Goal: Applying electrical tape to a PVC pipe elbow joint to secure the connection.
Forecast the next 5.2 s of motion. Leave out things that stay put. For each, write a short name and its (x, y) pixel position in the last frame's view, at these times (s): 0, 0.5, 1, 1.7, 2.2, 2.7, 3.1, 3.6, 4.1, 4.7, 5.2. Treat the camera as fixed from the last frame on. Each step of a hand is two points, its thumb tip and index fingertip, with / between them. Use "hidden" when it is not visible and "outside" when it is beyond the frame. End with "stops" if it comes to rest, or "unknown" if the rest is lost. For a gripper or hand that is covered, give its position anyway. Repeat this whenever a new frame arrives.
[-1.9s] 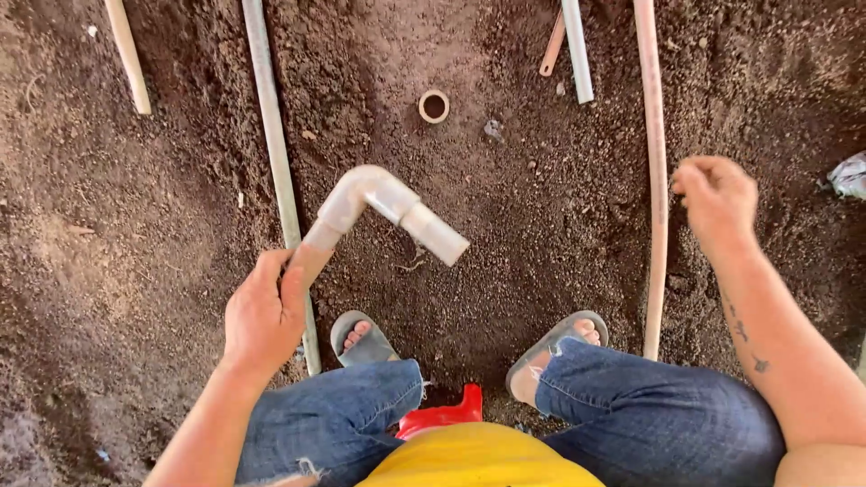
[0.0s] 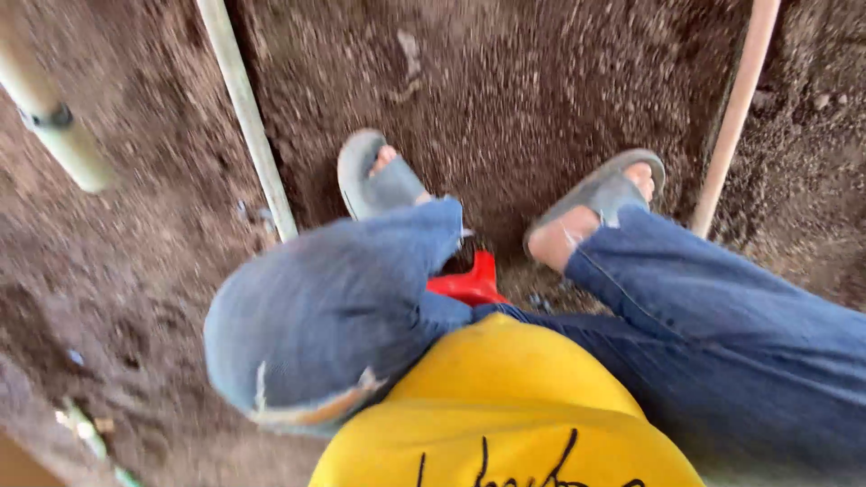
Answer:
grey PVC pipe with elbow joint: hidden hidden outside (150, 202) (183, 216) (360, 304) (349, 321) (337, 397) (328, 376) (273, 255) (327, 286)

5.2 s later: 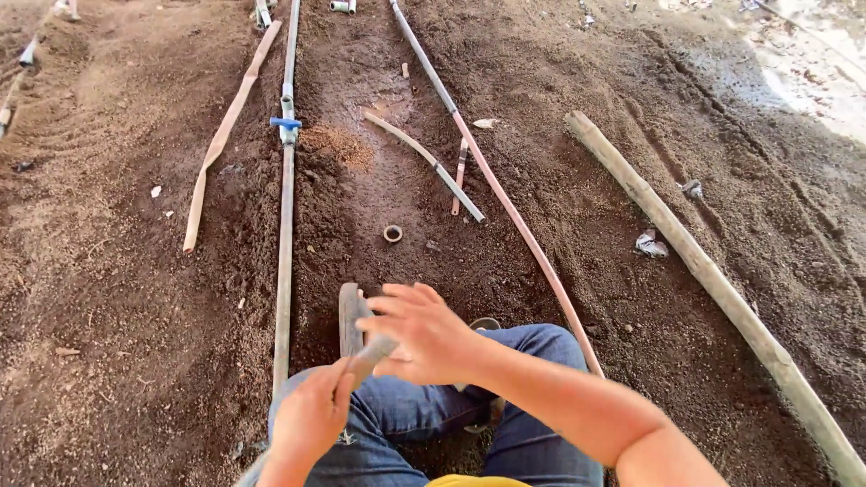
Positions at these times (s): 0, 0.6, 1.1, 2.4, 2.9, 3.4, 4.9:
grey PVC pipe with elbow joint: (359, 368) (363, 385) (363, 394) (339, 402) (342, 403) (348, 405) (333, 397)
left hand: (349, 378)/(349, 361) (364, 398)/(356, 370) (367, 407)/(351, 379) (347, 412)/(331, 381) (355, 413)/(336, 377) (355, 414)/(344, 388) (342, 405)/(329, 373)
right hand: (379, 373)/(363, 329) (372, 397)/(365, 385) (378, 399)/(366, 385) (361, 402)/(351, 380) (363, 405)/(352, 384) (370, 409)/(352, 386) (402, 370)/(398, 341)

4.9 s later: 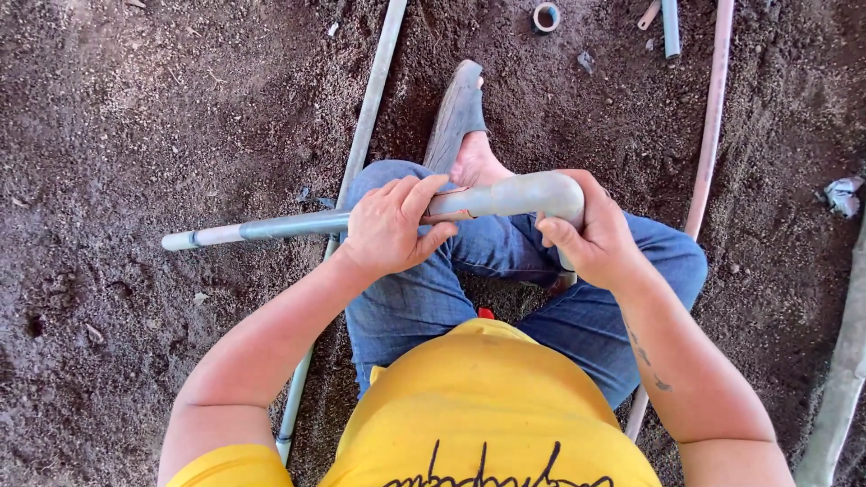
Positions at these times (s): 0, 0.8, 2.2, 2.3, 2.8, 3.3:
grey PVC pipe with elbow joint: (444, 207) (446, 182) (434, 150) (434, 147) (427, 153) (409, 152)
roll of black electrical tape: (545, 16) (545, 16) (536, 30) (543, 34) (801, 156) (687, 142)
left hand: (450, 220)/(446, 178) (454, 193)/(444, 165) (438, 155)/(427, 139) (437, 153)/(426, 139) (429, 160)/(420, 139) (397, 147)/(406, 134)
right hand: (540, 219)/(543, 180) (572, 97)/(573, 92) (535, 51)/(539, 48) (536, 52)/(543, 53) (769, 162)/(768, 167) (707, 142)/(719, 124)

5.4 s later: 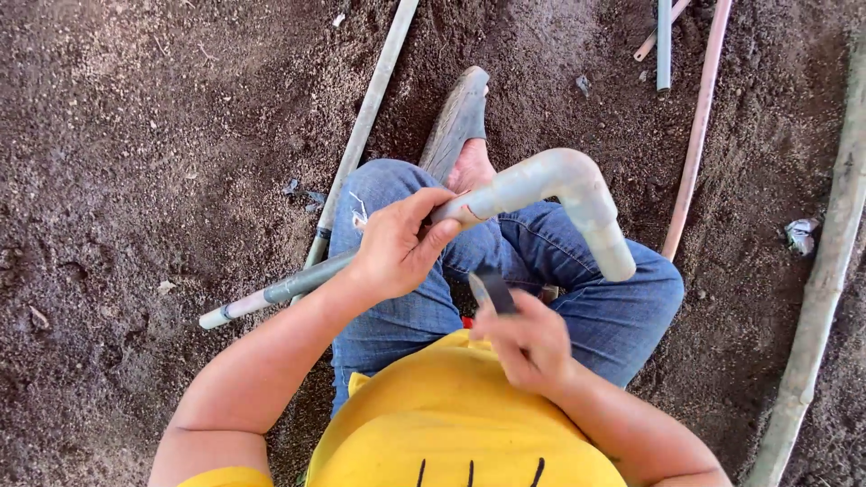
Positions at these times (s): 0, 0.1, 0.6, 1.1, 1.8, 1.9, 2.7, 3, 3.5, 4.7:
grey PVC pipe with elbow joint: (451, 214) (452, 220) (466, 246) (463, 239) (457, 206) (456, 207) (459, 209) (459, 208) (462, 198) (461, 199)
roll of black electrical tape: (492, 291) (507, 241) (504, 202) (535, 185) (514, 241) (512, 240) (502, 240) (505, 238) (493, 233) (493, 230)
left hand: (457, 219)/(457, 204) (459, 228)/(459, 209) (470, 254)/(474, 224) (476, 247)/(472, 217) (464, 213)/(455, 195) (465, 213)/(455, 194) (468, 214)/(477, 189) (464, 212)/(480, 197) (464, 206)/(480, 219) (485, 237)/(489, 216)
right hand: (497, 320)/(484, 319) (496, 278)/(493, 262) (491, 260)/(499, 224) (551, 222)/(527, 220) (510, 268)/(504, 249) (500, 274)/(502, 244) (493, 261)/(506, 242) (496, 259)/(509, 248) (500, 253)/(493, 243) (511, 240)/(489, 246)

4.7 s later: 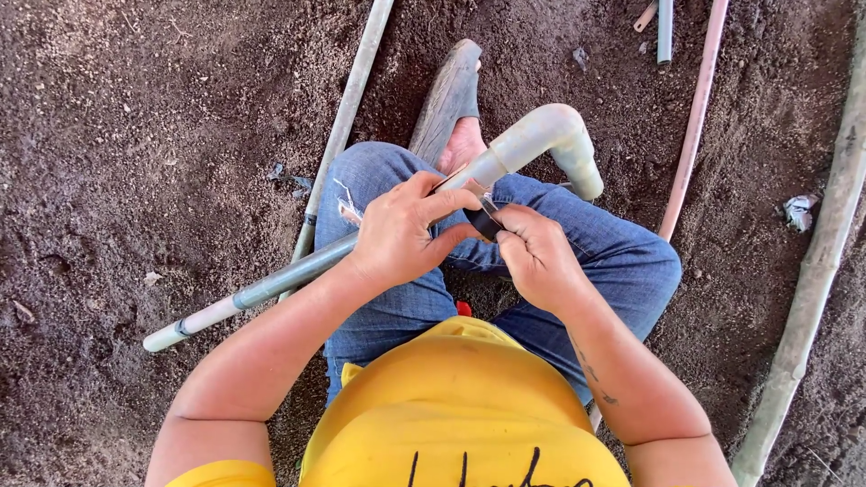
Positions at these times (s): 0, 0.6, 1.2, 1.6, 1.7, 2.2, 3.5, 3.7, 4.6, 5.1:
grey PVC pipe with elbow joint: (451, 187) (450, 185) (449, 185) (450, 184) (450, 185) (451, 186) (452, 189) (452, 189) (458, 202) (458, 203)
roll of black electrical tape: (484, 219) (487, 219) (486, 218) (487, 218) (486, 218) (489, 219) (481, 226) (480, 229) (469, 251) (471, 256)
left hand: (476, 226)/(480, 205) (477, 223)/(480, 202) (474, 222)/(478, 202) (474, 222)/(478, 201) (473, 221)/(478, 202) (475, 223)/(480, 201) (452, 206)/(462, 218) (453, 210)/(466, 217) (461, 226)/(484, 217) (463, 228)/(473, 224)
right hand: (504, 229)/(481, 235) (502, 234)/(480, 232) (502, 239)/(481, 235) (509, 232)/(484, 239) (511, 233)/(485, 236) (513, 238)/(483, 233) (488, 249)/(477, 235) (477, 254)/(463, 226) (484, 236)/(481, 235) (490, 235)/(492, 232)

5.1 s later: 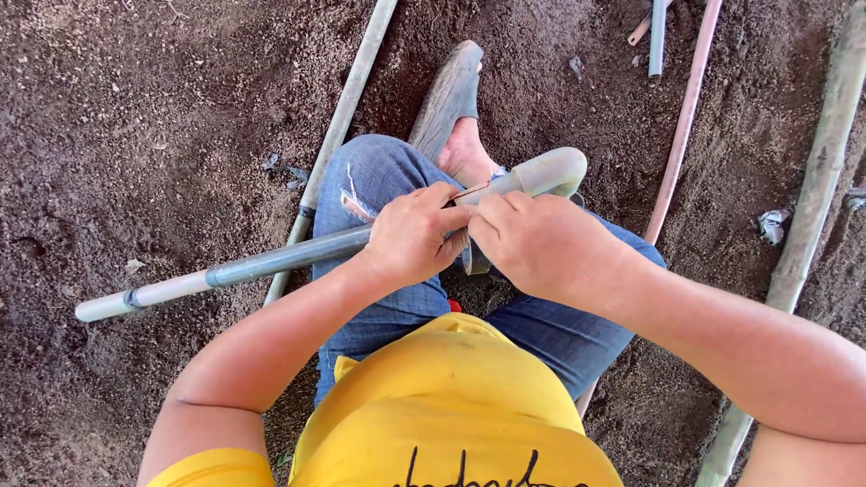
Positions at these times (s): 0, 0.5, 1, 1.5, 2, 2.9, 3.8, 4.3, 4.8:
grey PVC pipe with elbow joint: (461, 200) (464, 201) (465, 198) (462, 192) (457, 175) (457, 206) (461, 223) stops
roll of black electrical tape: (474, 253) (478, 248) (476, 247) (473, 236) (458, 222) (545, 278) (606, 201) stops
left hand: (465, 225)/(476, 222) (471, 224)/(492, 213) (471, 223)/(487, 214) (464, 214)/(485, 209) (465, 197)/(479, 197) (463, 231)/(480, 214) (465, 233)/(480, 179) (472, 234)/(465, 214) (483, 239)/(469, 205)
right hand: (495, 232)/(497, 230) (500, 247)/(496, 239) (479, 242)/(481, 230) (474, 260)/(474, 260) (487, 291)/(513, 249) (517, 278)/(528, 269) (591, 222)/(594, 204) (587, 215)/(592, 203) (582, 215)/(592, 202)

